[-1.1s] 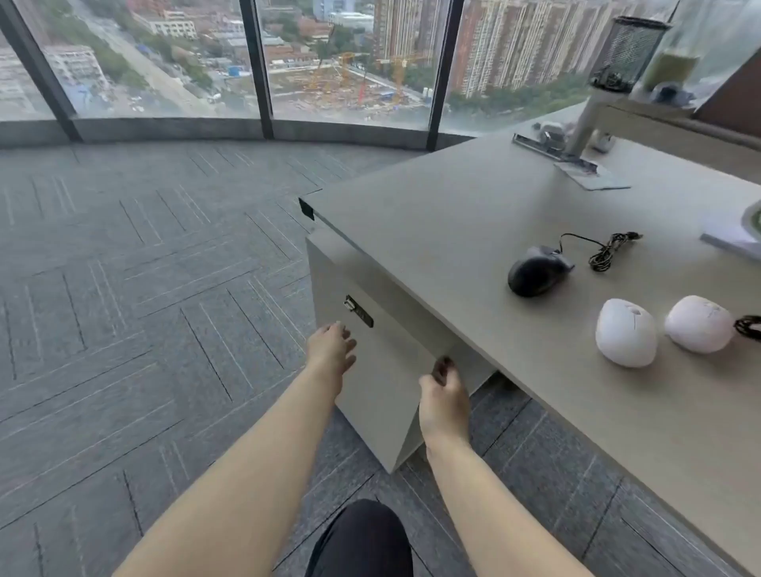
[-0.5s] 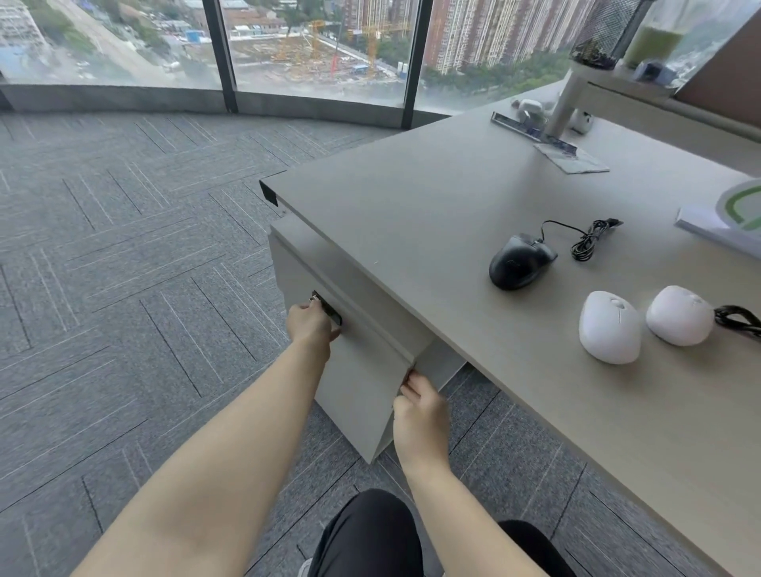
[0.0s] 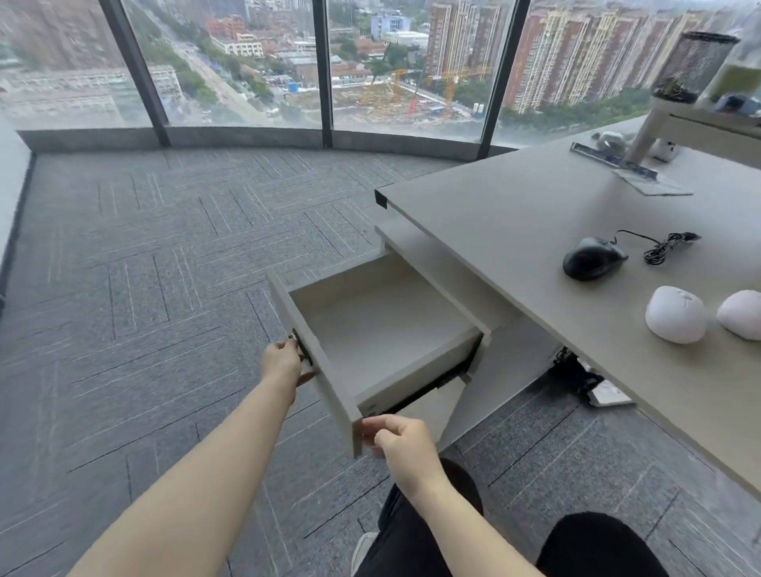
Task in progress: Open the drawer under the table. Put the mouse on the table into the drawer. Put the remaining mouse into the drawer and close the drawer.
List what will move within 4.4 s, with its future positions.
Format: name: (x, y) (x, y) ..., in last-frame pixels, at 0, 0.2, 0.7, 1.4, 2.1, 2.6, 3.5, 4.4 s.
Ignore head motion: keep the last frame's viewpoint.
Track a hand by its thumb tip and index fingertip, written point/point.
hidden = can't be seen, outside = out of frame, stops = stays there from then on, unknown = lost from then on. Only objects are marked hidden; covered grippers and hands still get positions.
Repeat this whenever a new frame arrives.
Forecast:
light gray cabinet drawer: (375, 339) (343, 351) stops
black wired mouse: (593, 258) (593, 258) (593, 258) (597, 252) (379, 221) (340, 335) (340, 344) (340, 344)
white wireless mouse: (675, 314) (675, 314) (675, 314) (642, 300) (454, 276) (427, 310) (399, 343) (399, 343)
white wireless mouse: (742, 314) (742, 314) (742, 314) (742, 314) (742, 314) hidden hidden (717, 243)
left hand: (293, 341)/(299, 344) (237, 365)/(246, 366) (239, 327)/(244, 313) (592, 265)/(577, 229) (384, 237)/(368, 201) (348, 349)/(328, 325) (581, 286)/(581, 266) (691, 264)/(683, 226)
right hand: (381, 441)/(356, 434) (321, 474)/(294, 472) (408, 384)/(389, 364) (620, 309)/(626, 283) (445, 287)/(447, 249) (388, 336)/(389, 323) (690, 287)/(671, 276) outside

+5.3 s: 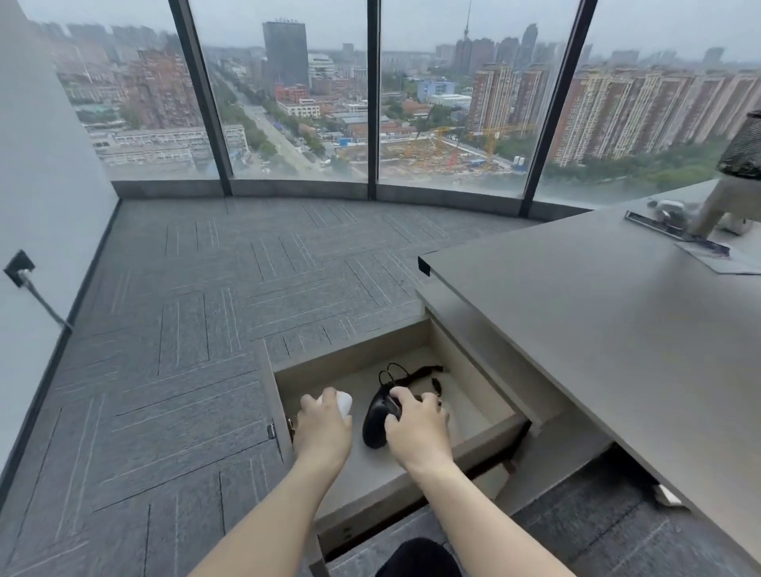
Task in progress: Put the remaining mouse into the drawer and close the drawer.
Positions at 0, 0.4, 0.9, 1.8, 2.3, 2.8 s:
light gray cabinet drawer: (386, 428) (386, 428) (386, 428) (392, 409) (424, 385) (446, 376)
white wireless mouse: (340, 406) (335, 423) (340, 448) (340, 448) (340, 448) hidden
black wired mouse: (401, 412) (382, 461) (404, 451) (404, 451) (404, 451) hidden
left hand: (346, 413)/(333, 396) (336, 446)/(326, 424) (287, 377)/(287, 362) (322, 450)/(340, 431) (406, 410)/(411, 385) (459, 402)/(451, 375)
right hand: (397, 413)/(393, 387) (380, 445)/(396, 417) (374, 442)/(368, 456) (353, 530)/(372, 486) (451, 464)/(502, 450) (500, 431)/(545, 430)

